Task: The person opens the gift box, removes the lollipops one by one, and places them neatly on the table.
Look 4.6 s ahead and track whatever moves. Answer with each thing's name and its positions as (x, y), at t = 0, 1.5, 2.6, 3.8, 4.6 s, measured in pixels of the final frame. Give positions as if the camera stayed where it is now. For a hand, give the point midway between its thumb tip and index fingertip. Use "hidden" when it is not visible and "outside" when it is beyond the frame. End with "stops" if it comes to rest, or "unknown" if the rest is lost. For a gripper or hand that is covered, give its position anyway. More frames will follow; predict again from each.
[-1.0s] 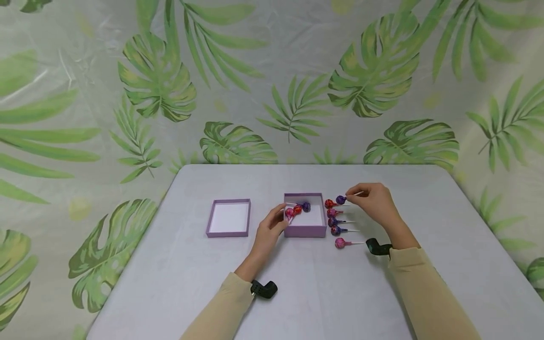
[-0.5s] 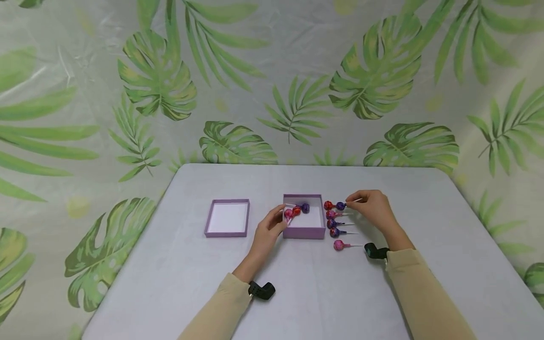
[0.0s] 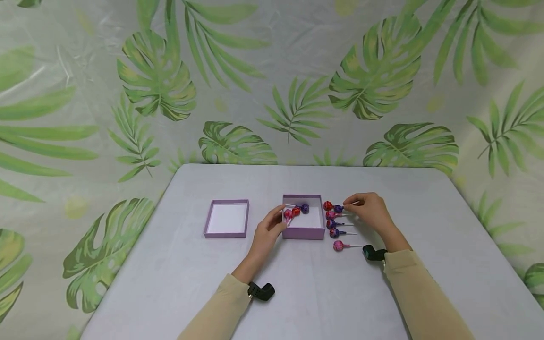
right hand: (347, 204) (360, 207) (365, 205) (341, 199) (316, 204)

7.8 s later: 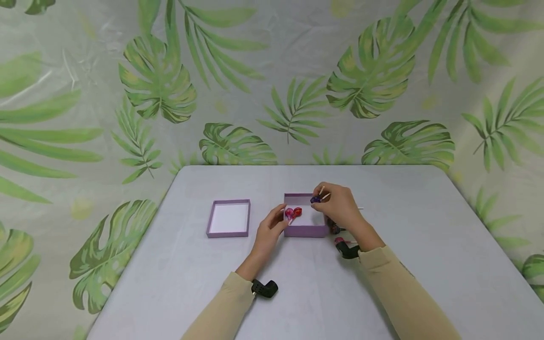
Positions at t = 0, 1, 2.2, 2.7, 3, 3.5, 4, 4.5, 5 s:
purple lollipop: (317, 198) (322, 199) (343, 210) (343, 212) (344, 215) stops
right hand: (316, 201) (327, 194) (349, 207) (350, 209) (351, 211) (352, 211) (365, 214) stops

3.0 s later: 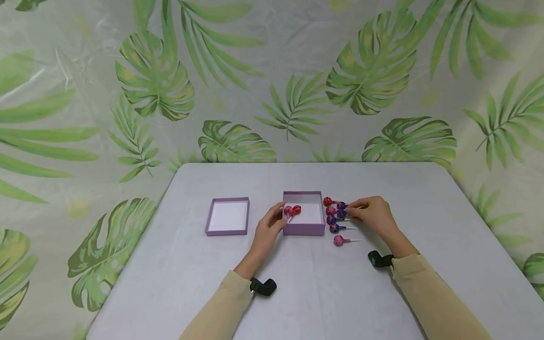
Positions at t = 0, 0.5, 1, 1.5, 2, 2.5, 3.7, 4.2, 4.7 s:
right hand: (350, 209) (352, 210) (365, 212) (365, 214) (363, 213) (363, 211) (356, 222) (359, 219) (360, 218)

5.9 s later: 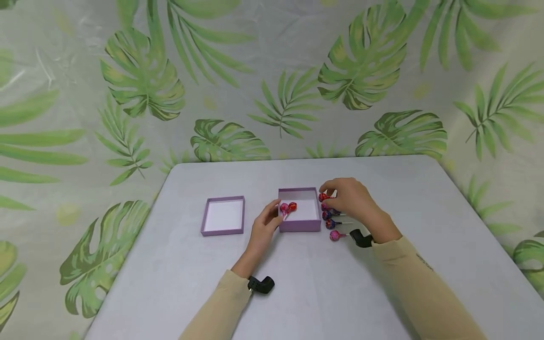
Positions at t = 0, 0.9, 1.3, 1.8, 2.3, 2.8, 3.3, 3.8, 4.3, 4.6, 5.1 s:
red lollipop: (292, 208) (292, 208) (292, 208) (291, 208) (294, 210) (296, 207) (299, 202) (297, 198) (304, 200) (308, 200) (314, 199)
right hand: (325, 197) (296, 202) (294, 203) (295, 207) (299, 210) (298, 209) (299, 205) (297, 202) (302, 198) (306, 197) (318, 197)

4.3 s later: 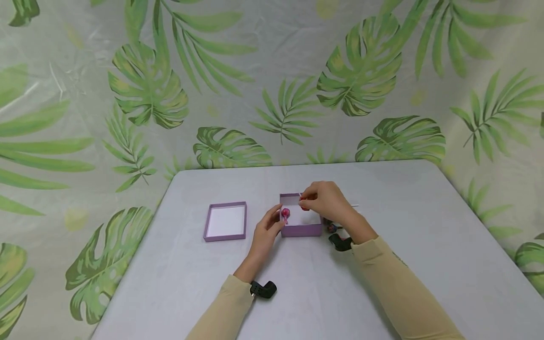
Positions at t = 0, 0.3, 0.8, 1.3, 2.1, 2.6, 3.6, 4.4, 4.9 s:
red lollipop: (304, 204) (308, 204) (314, 203) (326, 205) (338, 215) (342, 219) stops
right hand: (303, 202) (307, 201) (318, 201) (330, 203) (345, 213) (350, 219) (350, 221) (352, 220) (362, 220)

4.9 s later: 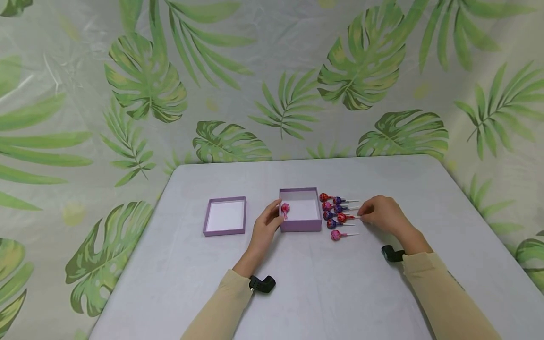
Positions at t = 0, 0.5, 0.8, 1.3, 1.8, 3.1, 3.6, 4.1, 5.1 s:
right hand: (362, 216) (362, 216) (365, 210) (357, 200) (340, 194) (291, 202) (288, 206) stops

